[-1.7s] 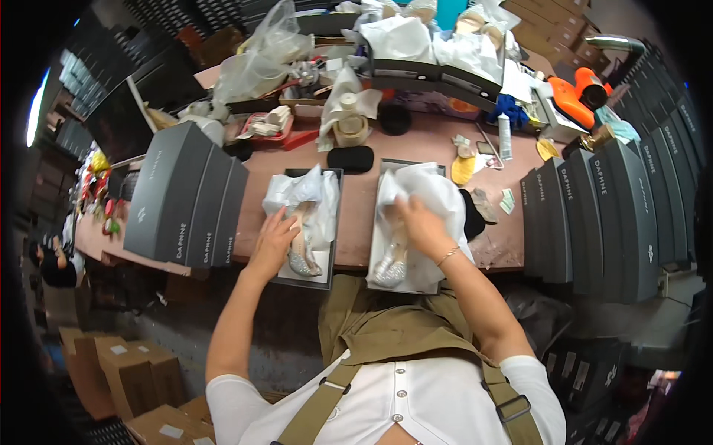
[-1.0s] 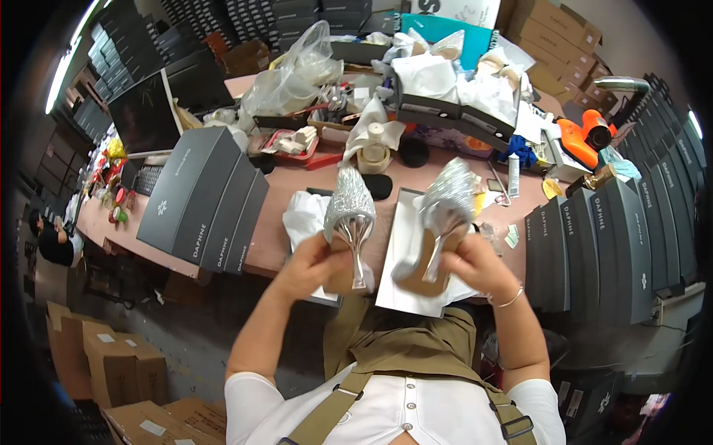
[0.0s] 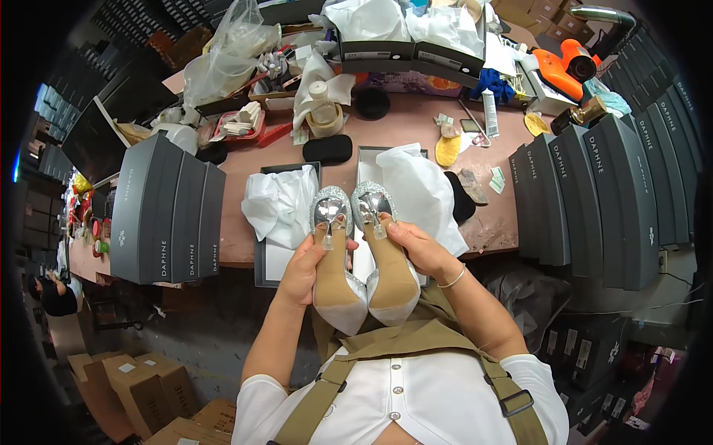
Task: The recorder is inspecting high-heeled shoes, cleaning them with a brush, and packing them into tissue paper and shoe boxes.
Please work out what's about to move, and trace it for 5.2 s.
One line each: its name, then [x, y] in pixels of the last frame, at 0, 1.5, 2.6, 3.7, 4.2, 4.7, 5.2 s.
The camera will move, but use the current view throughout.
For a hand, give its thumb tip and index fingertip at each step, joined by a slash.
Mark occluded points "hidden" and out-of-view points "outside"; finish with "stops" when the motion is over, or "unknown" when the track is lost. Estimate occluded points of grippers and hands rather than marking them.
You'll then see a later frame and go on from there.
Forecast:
silver glitter high-heeled shoe: [335, 261] [309, 217] [309, 217] [309, 217] [309, 217] [309, 217] [303, 196]
silver glitter high-heeled shoe: [385, 256] [512, 225] [491, 214] [416, 262] [435, 270] hidden hidden
white tissue shoe bag: [421, 198] [421, 198] [367, 174] [370, 193] [402, 215] [449, 206] [503, 196]
left hand: [326, 241]/[340, 224] [434, 261]/[429, 238] [423, 204]/[408, 175] [327, 237]/[328, 222] [396, 257]/[400, 243] [443, 324]/[459, 321] [319, 217]/[295, 200]
right hand: [388, 223]/[366, 233] [513, 298]/[509, 237] [515, 285]/[498, 225] [473, 297]/[425, 257] [465, 284]/[423, 245] [421, 248]/[417, 225] [500, 228]/[499, 209]

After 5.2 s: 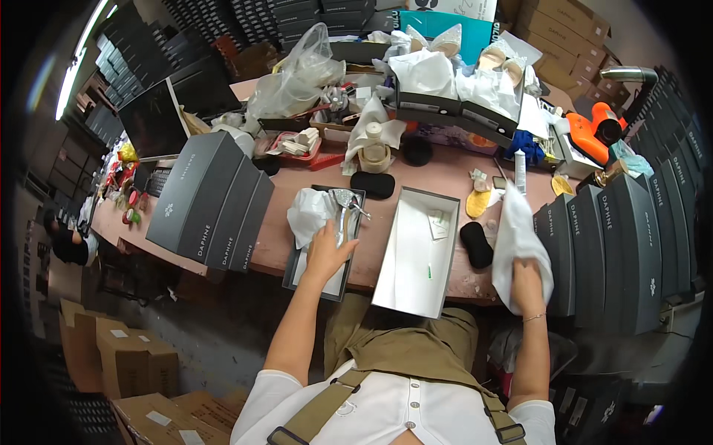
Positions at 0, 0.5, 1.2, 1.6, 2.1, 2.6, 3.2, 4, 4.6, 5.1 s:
silver glitter high-heeled shoe: [343, 220] [390, 307] [399, 286] [397, 290] [436, 274] hidden hidden hidden hidden hidden
white tissue shoe bag: [311, 215] [311, 215] [351, 228] [354, 253] [367, 267] [424, 250] [340, 230] [516, 280] [415, 252] [401, 261]
white tissue shoe bag: [519, 247] [504, 241] stops
left hand: [353, 242]/[334, 223] [366, 329]/[382, 310] [335, 220]/[334, 217] [352, 269]/[356, 246] [397, 260]/[404, 245] [447, 334]/[463, 326] [330, 261]/[327, 245] [423, 255]/[431, 251] [410, 226]/[416, 223] [404, 259]/[402, 254]
right hand: [513, 277]/[515, 260] [452, 307]/[411, 294] [458, 301]/[412, 290] [448, 291]/[413, 284] [482, 275]/[445, 268] [438, 271]/[427, 253] [377, 330]/[378, 294] [505, 306]/[493, 289] [392, 301]/[405, 287] [418, 292]/[425, 269]

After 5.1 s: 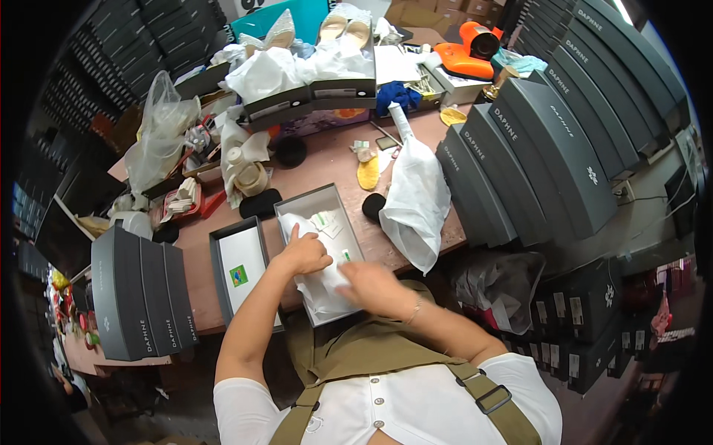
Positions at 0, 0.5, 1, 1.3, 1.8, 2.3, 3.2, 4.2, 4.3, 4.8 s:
white tissue shoe bag: [417, 202] [433, 190] [386, 244] [360, 252] [329, 243] [326, 253] hidden hidden hidden hidden
grey shoe box with white interior: [323, 254] [323, 254] [323, 254] [323, 254] [323, 254] [323, 254] [360, 242] hidden hidden hidden
grey DAPHNE shoe box lid: [244, 278] [244, 278] [244, 278] [244, 278] [244, 278] [242, 255] [353, 227] [594, 124] stops
grey DAPHNE shoe box lid: [116, 293] [116, 293] [116, 293] [116, 293] [116, 293] [116, 293] [116, 293] [131, 290] [131, 292] [304, 271]
grey shoe box with white interior: hidden hidden hidden hidden hidden hidden hidden [164, 332] [165, 333] [307, 279]
black oval sponge brush: [260, 204] [260, 204] [260, 204] [260, 204] [260, 204] [260, 204] [260, 204] [260, 204] [260, 204] [272, 187]
left hand: [324, 261]/[320, 256] [359, 216]/[368, 214] [364, 292]/[367, 251] [325, 228]/[314, 209] [288, 294]/[270, 281] [248, 313]/[247, 293] [295, 251]/[313, 228] [127, 352]/[132, 343] [131, 353]/[139, 343] [304, 352]/[281, 335]
right hand: [349, 287]/[345, 263] [436, 150]/[433, 146] [442, 295]/[420, 281] [389, 296]/[385, 240] [328, 261]/[315, 222] [332, 239]/[334, 215] [387, 240]/[398, 193] [315, 304]/[297, 284] [303, 311]/[287, 292] [338, 306]/[339, 257]

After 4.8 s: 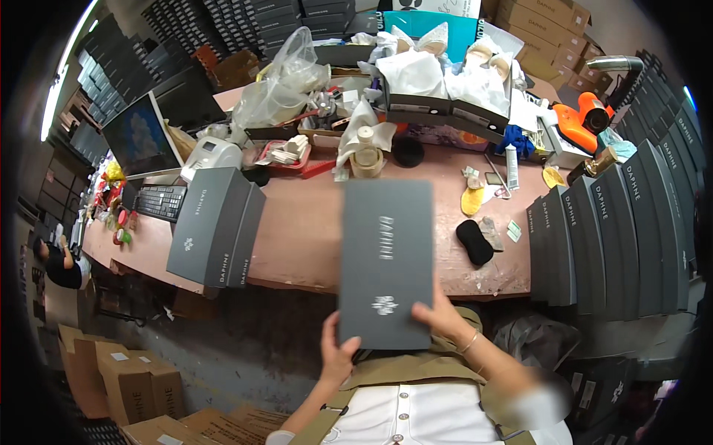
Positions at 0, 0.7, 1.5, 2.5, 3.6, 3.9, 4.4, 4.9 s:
grey DAPHNE shoe box lid: [385, 264] [418, 281] [417, 277] [338, 242] [302, 246] stops
grey shoe box with white interior: [385, 273] [417, 286] [417, 283] [414, 253] stops
black oval sponge brush: [387, 184] [412, 168] [410, 145] stops
black oval sponge brush: [475, 243] [470, 241] [465, 217] stops
white tissue shoe bag: hidden hidden hidden [429, 249] [448, 215] [399, 230] [422, 320] [342, 263]
left hand: [356, 337]/[339, 313] [398, 189]/[396, 160] [387, 292]/[382, 285] [321, 286]/[303, 247] [414, 260]/[406, 240] [384, 263]/[399, 253] [378, 337]/[392, 287] [263, 247]/[266, 241]
right hand: [411, 306]/[428, 263] [471, 265]/[478, 245] [446, 279]/[454, 284] [364, 297]/[368, 280] [454, 209]/[458, 210] [425, 270]/[428, 267] [474, 307]/[442, 263] [498, 273]/[486, 261]

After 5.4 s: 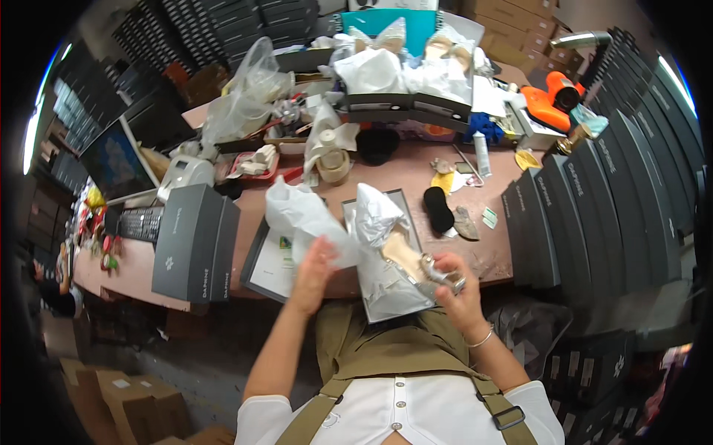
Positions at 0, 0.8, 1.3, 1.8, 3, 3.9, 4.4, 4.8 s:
rhinestone pointed high-heeled shoe: [403, 247] [380, 303] [393, 302] [417, 312] [474, 342] [472, 308] [427, 280] [377, 284]
thin white tissue paper wrap: [375, 214] [385, 251] [390, 250] [442, 254] [531, 323] [512, 326] hidden hidden
left hand: [325, 256]/[332, 242] [354, 272]/[378, 278] [385, 278]/[414, 289] [422, 297]/[435, 312] [475, 339]/[479, 344] [473, 309]/[476, 290] [405, 280]/[410, 265] [364, 285]/[357, 263]
right hand: [436, 289]/[436, 270] [410, 272]/[400, 252] [422, 267]/[423, 257] [459, 276]/[459, 270] [541, 351]/[540, 346] [509, 331]/[509, 328] [412, 281]/[418, 254] [338, 263]/[351, 258]

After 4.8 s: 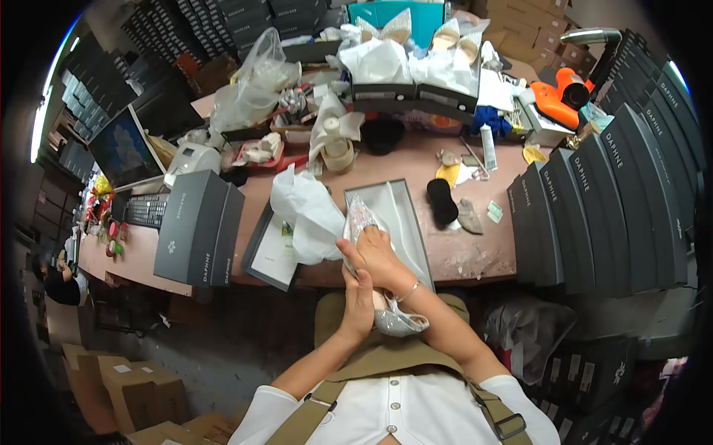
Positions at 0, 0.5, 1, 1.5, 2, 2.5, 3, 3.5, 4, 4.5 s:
rhinestone pointed high-heeled shoe: [377, 273] [337, 286] [338, 322] [300, 279] [282, 234] stops
rhinestone pointed high-heeled shoe: hidden hidden hidden hidden hidden hidden hidden hidden [426, 284] [455, 221]
white tissue shoe bag: [373, 239] [373, 239] [373, 239] [373, 239] [385, 240] [367, 242] [360, 250] [325, 255] [324, 255] [392, 252]
left hand: [361, 273]/[357, 251] [326, 281]/[353, 290] [331, 321]/[352, 325] [294, 262]/[310, 268] [382, 294]/[373, 267] [342, 257]/[347, 250] [331, 267]/[336, 246] [279, 240]/[294, 221] [233, 202]/[243, 202] [390, 301]/[400, 261]
right hand: [338, 250]/[352, 246] [384, 267]/[378, 248] [376, 311]/[362, 269] [377, 293]/[370, 263] [396, 271]/[398, 255] [399, 264]/[400, 242] [375, 257]/[368, 251] [419, 230]/[410, 214] [434, 279]/[423, 263] [504, 251]/[489, 252]

